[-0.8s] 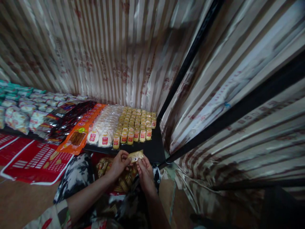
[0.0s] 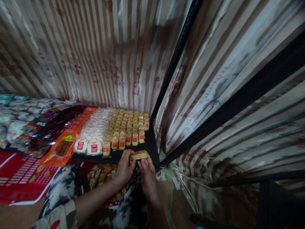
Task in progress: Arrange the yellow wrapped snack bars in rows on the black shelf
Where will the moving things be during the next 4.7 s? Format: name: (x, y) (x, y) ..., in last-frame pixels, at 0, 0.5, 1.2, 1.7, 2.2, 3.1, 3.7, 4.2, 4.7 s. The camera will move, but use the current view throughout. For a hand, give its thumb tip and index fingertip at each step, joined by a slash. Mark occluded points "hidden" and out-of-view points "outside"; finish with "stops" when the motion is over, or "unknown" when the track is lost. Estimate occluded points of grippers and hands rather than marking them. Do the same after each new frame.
yellow wrapped snack bar: (139, 156) (145, 151) (154, 138) (151, 127) (147, 129) stops
left hand: (133, 161)/(135, 156) (138, 155)/(141, 151) (145, 150)/(152, 142) (146, 143)/(149, 134) (143, 144)/(147, 134) (135, 168)/(143, 165) (100, 189)/(105, 184) unknown
right hand: (142, 159)/(144, 151) (146, 153)/(148, 145) (154, 140)/(158, 137) (153, 128)/(154, 124) (149, 129)/(150, 125) (150, 134)/(151, 132) (112, 183)/(109, 182) (113, 184)/(112, 185) (111, 180)/(107, 179)

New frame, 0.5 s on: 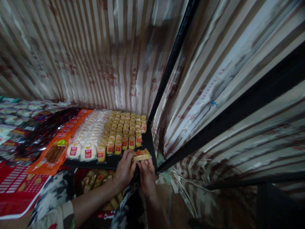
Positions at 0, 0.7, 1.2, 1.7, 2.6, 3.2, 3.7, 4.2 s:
yellow wrapped snack bar: (142, 155) (151, 142) (148, 129) (144, 131) stops
left hand: (134, 161)/(138, 157) (142, 155)/(149, 146) (142, 147)/(146, 137) (140, 148)/(144, 137) (131, 175)/(140, 171) (94, 196)/(100, 191) unknown
right hand: (142, 159)/(145, 150) (151, 144)/(156, 140) (150, 131)/(151, 126) (146, 131)/(147, 127) (147, 137)/(148, 134) (107, 190)/(105, 189) (108, 191)/(107, 192) (106, 187)/(103, 185)

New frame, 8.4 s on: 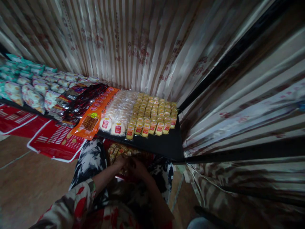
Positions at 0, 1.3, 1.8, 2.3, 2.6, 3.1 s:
yellow wrapped snack bar: hidden (164, 151) (175, 138) (179, 127) (177, 125) (176, 125)
left hand: (131, 158)/(129, 159) (155, 153)/(153, 150) (172, 145)/(172, 140) (172, 140)/(176, 134) (171, 139)/(174, 133) (169, 138)/(177, 131)
right hand: (130, 165)/(128, 160) (168, 153)/(169, 148) (178, 142)/(179, 136) (181, 131)/(181, 126) (177, 130)/(178, 124) (176, 131)/(176, 124)

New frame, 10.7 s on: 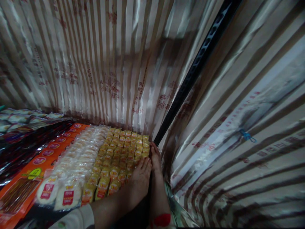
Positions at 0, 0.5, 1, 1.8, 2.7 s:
left hand: (149, 176)/(151, 165) (151, 176)/(154, 165) (137, 227)/(144, 204) (130, 219)/(134, 201) (134, 205)/(134, 189)
right hand: (153, 145)/(151, 142) (158, 164)/(154, 158) (144, 193)/(142, 182) (140, 189)/(134, 173) (140, 191)/(135, 174)

